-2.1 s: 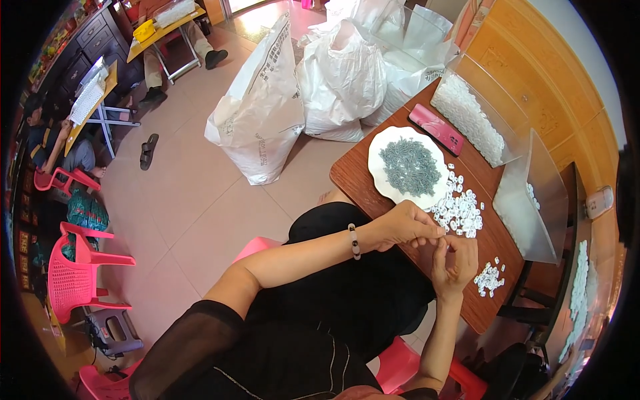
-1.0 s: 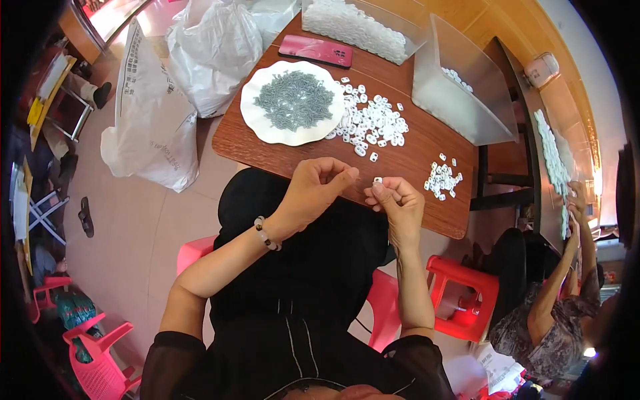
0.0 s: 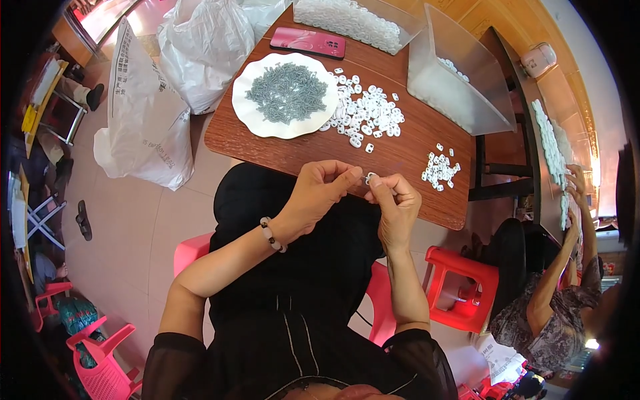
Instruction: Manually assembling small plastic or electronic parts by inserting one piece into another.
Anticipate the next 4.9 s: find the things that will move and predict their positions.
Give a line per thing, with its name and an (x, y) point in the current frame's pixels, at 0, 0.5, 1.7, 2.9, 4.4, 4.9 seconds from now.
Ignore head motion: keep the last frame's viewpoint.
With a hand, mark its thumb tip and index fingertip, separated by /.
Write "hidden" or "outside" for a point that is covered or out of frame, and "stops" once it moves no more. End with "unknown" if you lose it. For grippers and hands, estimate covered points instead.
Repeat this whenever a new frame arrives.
left hand: (358, 171)/(359, 179) (359, 173)/(361, 179) (357, 177)/(359, 182) (356, 180)/(359, 184) (354, 179)/(356, 185) (353, 163)/(357, 162)

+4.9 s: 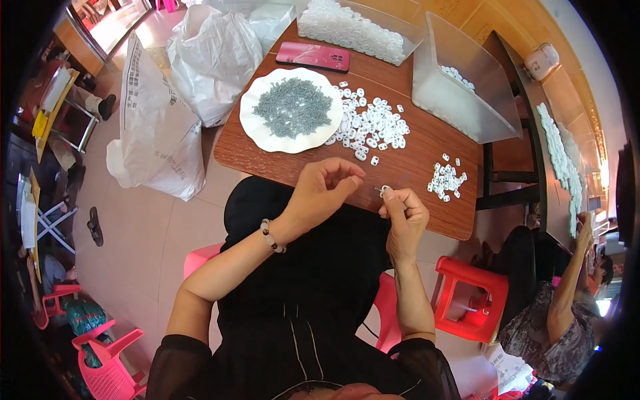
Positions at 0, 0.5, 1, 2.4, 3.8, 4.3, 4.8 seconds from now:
small white plastic insert: (385, 191) (390, 197) (399, 194) (400, 194) (402, 193) (393, 195) (392, 203)
white oval plastic shell: hidden hidden hidden (384, 188) (389, 189) (388, 193) (389, 201)
small metal spring: (378, 189) (383, 196) (392, 193) (391, 192) (395, 192) hidden hidden
left hand: (359, 177)/(362, 175) (372, 121)/(373, 116) (385, 138)/(388, 128) (379, 183)/(385, 185) (386, 184)/(391, 186) (386, 188)/(391, 193) (389, 194)/(388, 203)
right hand: (389, 192)/(385, 201) (396, 199)/(391, 208) (401, 197)/(399, 205) (403, 196)/(400, 203) (404, 194)/(402, 206) (393, 198)/(394, 206) (389, 206)/(396, 183)

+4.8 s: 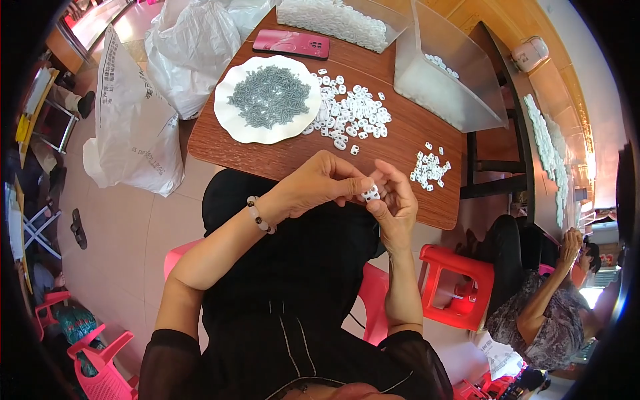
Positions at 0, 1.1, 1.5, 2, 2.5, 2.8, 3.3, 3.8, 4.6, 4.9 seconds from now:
left hand: (370, 184)/(369, 194) (368, 194)/(364, 204) (369, 196)/(366, 206) (368, 197)/(364, 209) (370, 200)/(368, 212) (363, 182)/(363, 202) (367, 184)/(365, 204) (367, 185)/(364, 205) (366, 179)/(361, 202) (366, 176)/(363, 198)
right hand: (370, 197)/(377, 173) (360, 212)/(363, 179) (361, 214)/(359, 181) (362, 211)/(359, 182) (363, 211)/(361, 187) (366, 200)/(360, 175) (372, 204)/(362, 170) (369, 199)/(360, 174) (370, 199)/(364, 169) (371, 195)/(365, 172)

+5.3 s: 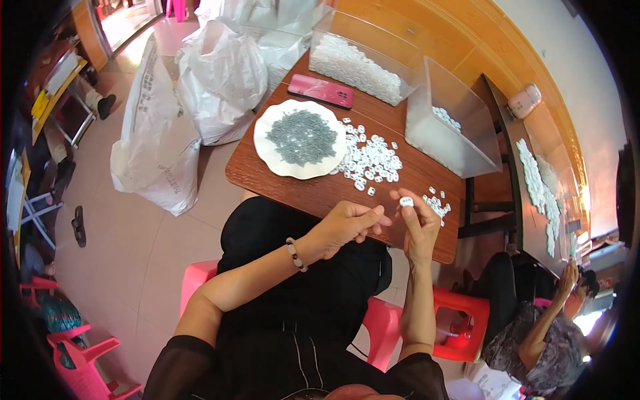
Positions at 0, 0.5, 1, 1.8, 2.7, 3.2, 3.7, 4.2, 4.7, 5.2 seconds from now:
small white plastic insert: (406, 202) (470, 129) hidden hidden hidden hidden hidden hidden hidden hidden
white oval plastic shell: (406, 202) (470, 129) hidden hidden hidden hidden hidden hidden hidden hidden
small white plastic insert: hidden hidden hidden (377, 178) (373, 210) (385, 222) (386, 218) (384, 222) hidden hidden
left hand: (381, 209)/(387, 226) (380, 211)/(385, 225) (377, 217)/(382, 230) (380, 220)/(382, 234) (375, 210)/(376, 218) (382, 218)/(375, 235) (319, 149)/(318, 141) (309, 140)/(310, 142) (314, 144)/(309, 142) (312, 135)/(310, 135)
right hand: (405, 205)/(402, 190) (465, 129)/(467, 125) (439, 145)/(438, 146) (381, 180)/(381, 176) (383, 220)/(380, 209) (381, 225)/(382, 221) (383, 219)/(382, 222) (382, 222)/(382, 224) (371, 223)/(369, 224) (377, 214)/(373, 216)

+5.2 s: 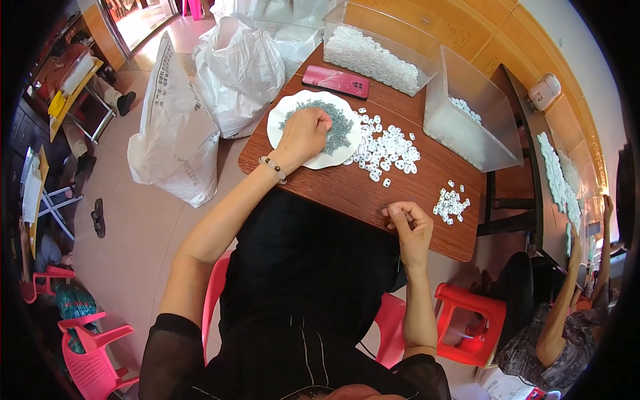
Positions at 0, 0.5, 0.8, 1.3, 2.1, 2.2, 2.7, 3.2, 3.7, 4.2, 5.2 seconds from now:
small white plastic insert: hidden hidden hidden hidden (386, 204) (385, 205) (379, 209) stops
small metal spring: hidden (360, 145) (366, 166) (374, 189) (373, 198) (373, 199) (373, 205) (373, 206) (372, 209) stops
left hand: (328, 125)/(326, 125) (354, 149)/(359, 145) (361, 167)/(364, 164) (369, 189)/(372, 188) (368, 194)/(367, 199) (369, 195)/(368, 200) (371, 198)/(370, 204) (372, 201)/(371, 207) (372, 204)/(371, 208) stops
right hand: (393, 207)/(389, 209) (372, 182)/(367, 177) (361, 182)/(356, 182) (377, 195)/(371, 200) (384, 208)/(386, 198) (384, 210)/(385, 204) (382, 211)/(378, 215) stops

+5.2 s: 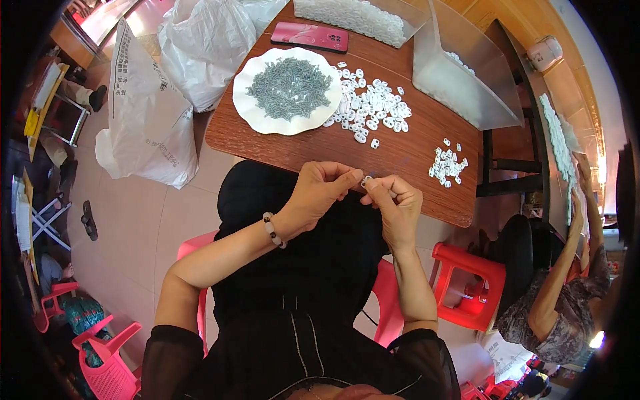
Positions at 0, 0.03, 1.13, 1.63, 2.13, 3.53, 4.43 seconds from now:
small white plastic insert: (367, 181) (367, 181) (368, 180) (365, 183) (368, 183) (404, 174) (381, 181)
small metal spring: (362, 180) (362, 180) (363, 178) (361, 181) (363, 180) (401, 167) (376, 174)
white oval plastic shell: (360, 138) (360, 138) (360, 138) (360, 138) (360, 138) (366, 138) (364, 165)
left hand: (360, 175)/(362, 179) (360, 175)/(362, 179) (358, 171)/(362, 179) (360, 176)/(361, 182) (358, 173)/(361, 181) (362, 142)/(361, 137) (359, 161)/(362, 158)
right hand: (373, 183)/(367, 187) (373, 183)/(367, 188) (375, 182)/(369, 188) (370, 184)/(367, 192) (373, 183)/(368, 190) (411, 176)/(404, 182) (388, 181)/(382, 186)

